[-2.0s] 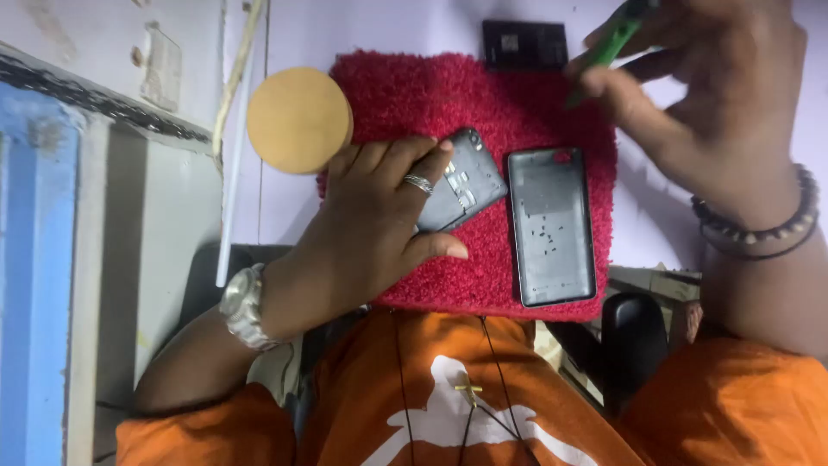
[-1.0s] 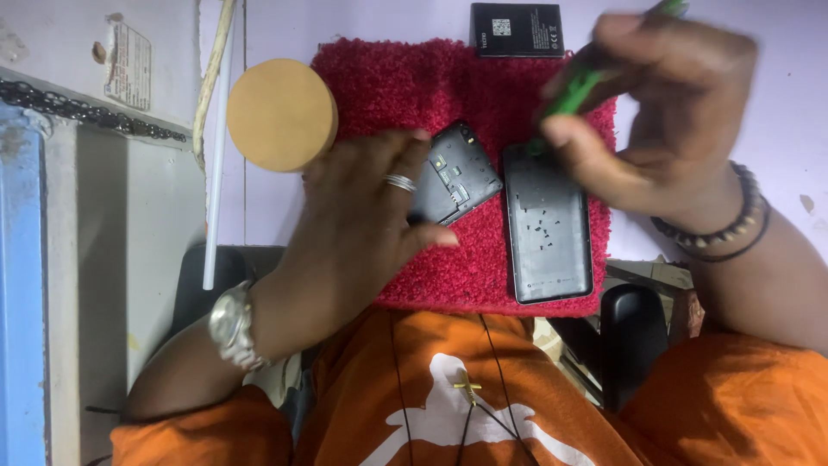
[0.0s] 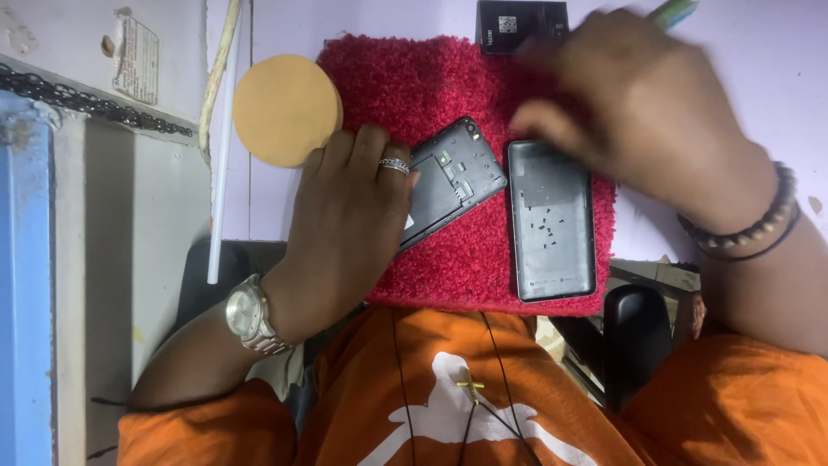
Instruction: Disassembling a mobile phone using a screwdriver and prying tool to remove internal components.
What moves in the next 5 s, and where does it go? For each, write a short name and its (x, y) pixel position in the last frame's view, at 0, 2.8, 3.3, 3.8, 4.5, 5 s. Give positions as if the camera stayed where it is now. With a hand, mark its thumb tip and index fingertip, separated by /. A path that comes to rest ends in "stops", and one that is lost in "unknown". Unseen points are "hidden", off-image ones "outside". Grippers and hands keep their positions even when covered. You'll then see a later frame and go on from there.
black smartphone body: (432, 188) (413, 165) (406, 174) (394, 169) (382, 156) (370, 148)
flat metal prying tool: hidden hidden hidden hidden (518, 183) (489, 215)
left hand: (411, 173)/(394, 166) (362, 152)/(465, 175) (355, 164)/(471, 177) (409, 220)/(447, 136) (413, 193)/(417, 132) (410, 179)/(421, 128)

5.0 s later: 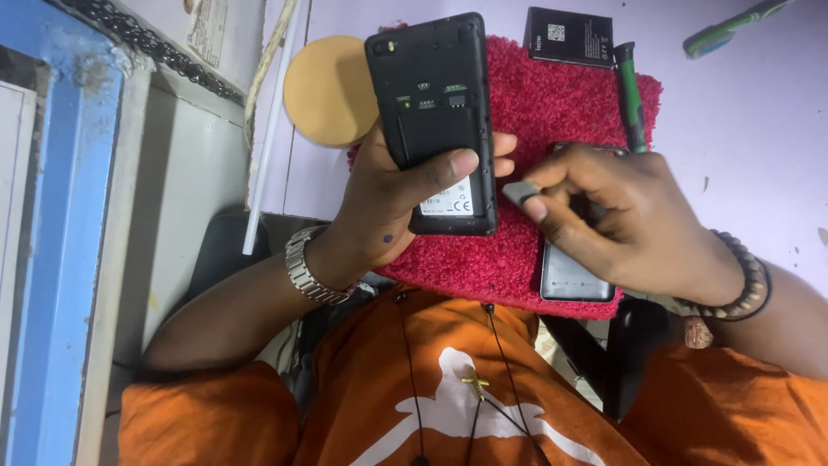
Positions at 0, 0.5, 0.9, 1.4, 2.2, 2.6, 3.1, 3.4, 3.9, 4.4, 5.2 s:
flat metal prying tool: (537, 207) (527, 218) (527, 216) (532, 222) (513, 191) (496, 180) (521, 204) (507, 188) (507, 188) (510, 178) (588, 174)
left hand: (477, 159)/(486, 114) (473, 161)/(484, 113) (474, 162)/(484, 115) (475, 161)/(485, 116) (472, 168)/(483, 123) (474, 165)/(477, 114) (472, 158)/(489, 130) (471, 159)/(484, 125) (478, 161)/(477, 116) (475, 156)/(477, 102) (468, 150)/(464, 97)
right hand: (533, 202)/(531, 208) (520, 216)/(516, 214) (520, 217)/(514, 209) (519, 207)/(509, 193) (511, 207)/(518, 201) (497, 199)/(510, 188) (508, 200)/(508, 188) (506, 202)/(508, 186) (502, 200)/(508, 188) (516, 191)/(513, 176) (555, 176)/(558, 174)

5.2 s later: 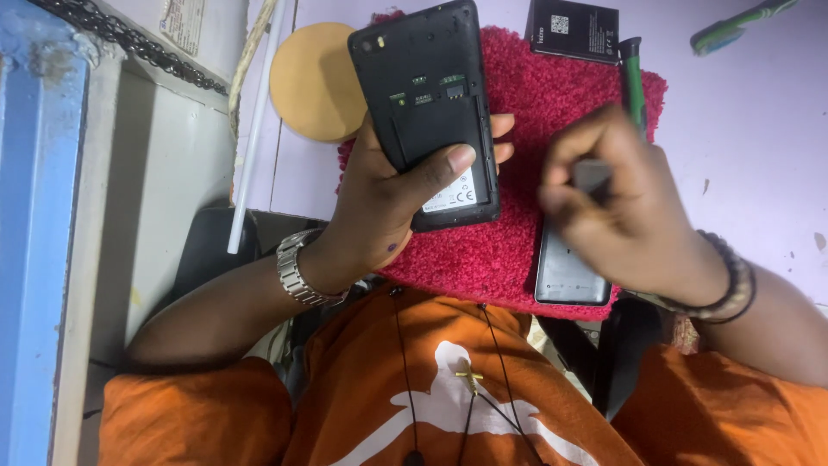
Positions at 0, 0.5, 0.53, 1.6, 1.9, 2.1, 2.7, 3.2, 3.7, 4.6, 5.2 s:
black smartphone body: (431, 119) (441, 135) (441, 135) (442, 125) (443, 127) (443, 128) (448, 134) (484, 160) (495, 173) (490, 167) (483, 164)
flat metal prying tool: (591, 179) (538, 203) (538, 203) (560, 189) (572, 192) (569, 198) (552, 222) (597, 172) (625, 168) (624, 145) (619, 150)
left hand: (467, 154)/(463, 94) (475, 172)/(473, 111) (474, 172)/(468, 112) (471, 157)/(463, 95) (470, 152)/(456, 100) (470, 155)/(458, 100) (476, 166)/(467, 94) (495, 205)/(486, 148) (492, 211)/(469, 162) (491, 208)/(493, 119) (406, 121)/(530, 159)
right hand: (557, 180)/(560, 178) (503, 196)/(521, 191) (503, 197)/(520, 192) (511, 193)/(528, 209) (517, 202)/(539, 220) (514, 205)/(536, 219) (503, 220)/(521, 233) (529, 177)/(544, 177) (534, 170)/(568, 167) (546, 147)/(569, 149) (540, 159)/(568, 144)

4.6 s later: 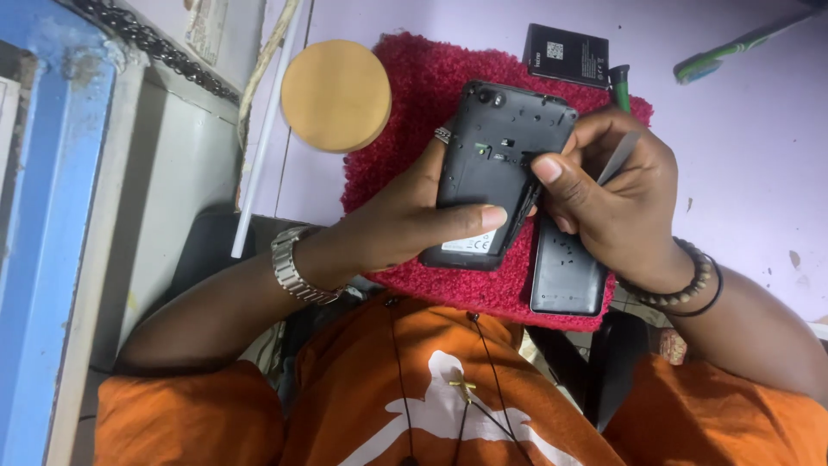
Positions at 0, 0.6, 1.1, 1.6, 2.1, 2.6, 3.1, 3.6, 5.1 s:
black smartphone body: (492, 177) (485, 175) (487, 194) (486, 200) (484, 202) (483, 205) (496, 214) (489, 210) (495, 200)
flat metal prying tool: (616, 160) (611, 165) (645, 156) (644, 166) (645, 167) (645, 167) (650, 189) (640, 186) (656, 161)
left hand: (493, 215)/(494, 134) (417, 131)/(529, 171) (444, 147)/(524, 225) (459, 151)/(511, 234) (461, 151)/(507, 245) (460, 147)/(501, 248) (477, 173)/(505, 254) (471, 161)/(503, 248) (472, 179)/(520, 220)
right hand: (544, 160)/(565, 163) (538, 172)/(564, 159) (563, 165)/(573, 154) (550, 179)/(558, 162) (552, 180)/(558, 166) (551, 182)/(557, 168) (548, 206)/(569, 182) (531, 192)/(561, 173) (566, 162)/(582, 173)

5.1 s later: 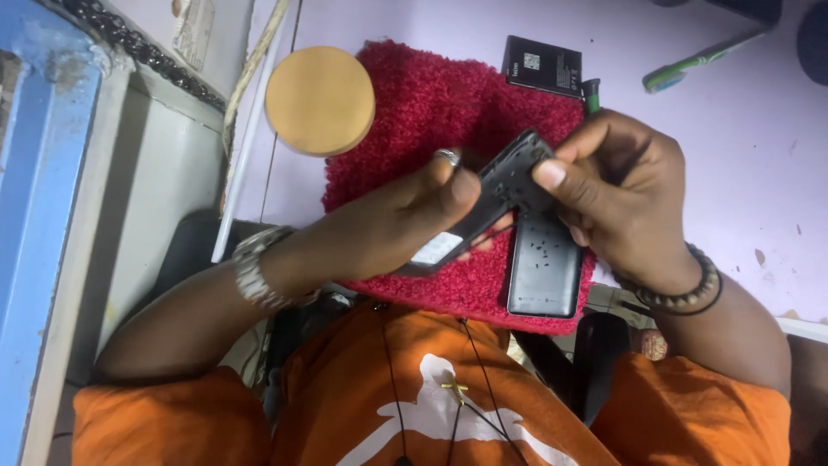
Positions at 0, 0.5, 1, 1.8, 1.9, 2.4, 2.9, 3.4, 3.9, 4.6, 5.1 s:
black smartphone body: (481, 205) (454, 194) (446, 197) (465, 201) (466, 202) (468, 193) (460, 198) (453, 211) (451, 211) (447, 206) (445, 213)
flat metal prying tool: (630, 166) (624, 202) (624, 208) hidden hidden hidden hidden hidden hidden hidden hidden
left hand: (460, 182)/(505, 224) (551, 237)/(520, 131) (518, 249)/(492, 120) (490, 230)/(494, 203) (486, 233)/(491, 208) (489, 219)/(515, 201) (535, 250)/(532, 232) (523, 245)/(521, 232) (489, 222)/(511, 160) (498, 207)/(506, 170) (481, 211)/(492, 185)
right hand: (547, 168)/(562, 178) (542, 198)/(560, 207) (555, 195)/(557, 217) (527, 228)/(511, 162) (528, 228)/(514, 162) (533, 224)/(530, 161) (536, 262)/(514, 182) (535, 261)/(533, 191) (516, 233)/(510, 190) (517, 231)/(513, 187) (510, 228)/(512, 191)

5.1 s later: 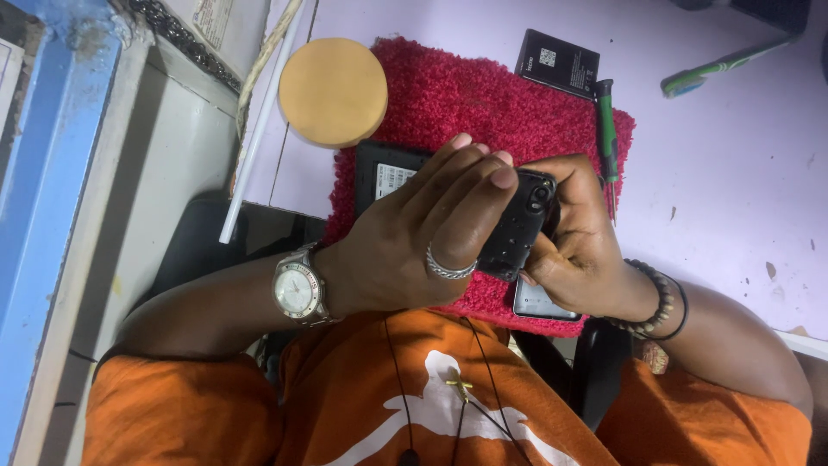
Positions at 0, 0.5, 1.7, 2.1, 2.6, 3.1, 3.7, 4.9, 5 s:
black smartphone body: (453, 206) (486, 207) (514, 121) (502, 104) (470, 128) (461, 77) (455, 80) stops
flat metal prying tool: hidden hidden hidden hidden hidden (615, 140) (561, 152) (564, 148) (567, 147)
left hand: (490, 206)/(503, 179) (479, 169)/(473, 181) (510, 197)/(552, 200) (517, 262)/(479, 171) (507, 239)/(518, 230) (488, 174)/(492, 113) (469, 177)/(459, 108) (466, 179)/(443, 80) (467, 177)/(451, 90)
right hand: (518, 226)/(521, 188) (544, 274)/(566, 205) (597, 207)/(623, 165) (574, 206)/(608, 178) (543, 232)/(573, 210) (625, 140)/(635, 137) (568, 162)/(577, 153) (567, 160)/(569, 159) (571, 155)/(573, 158)

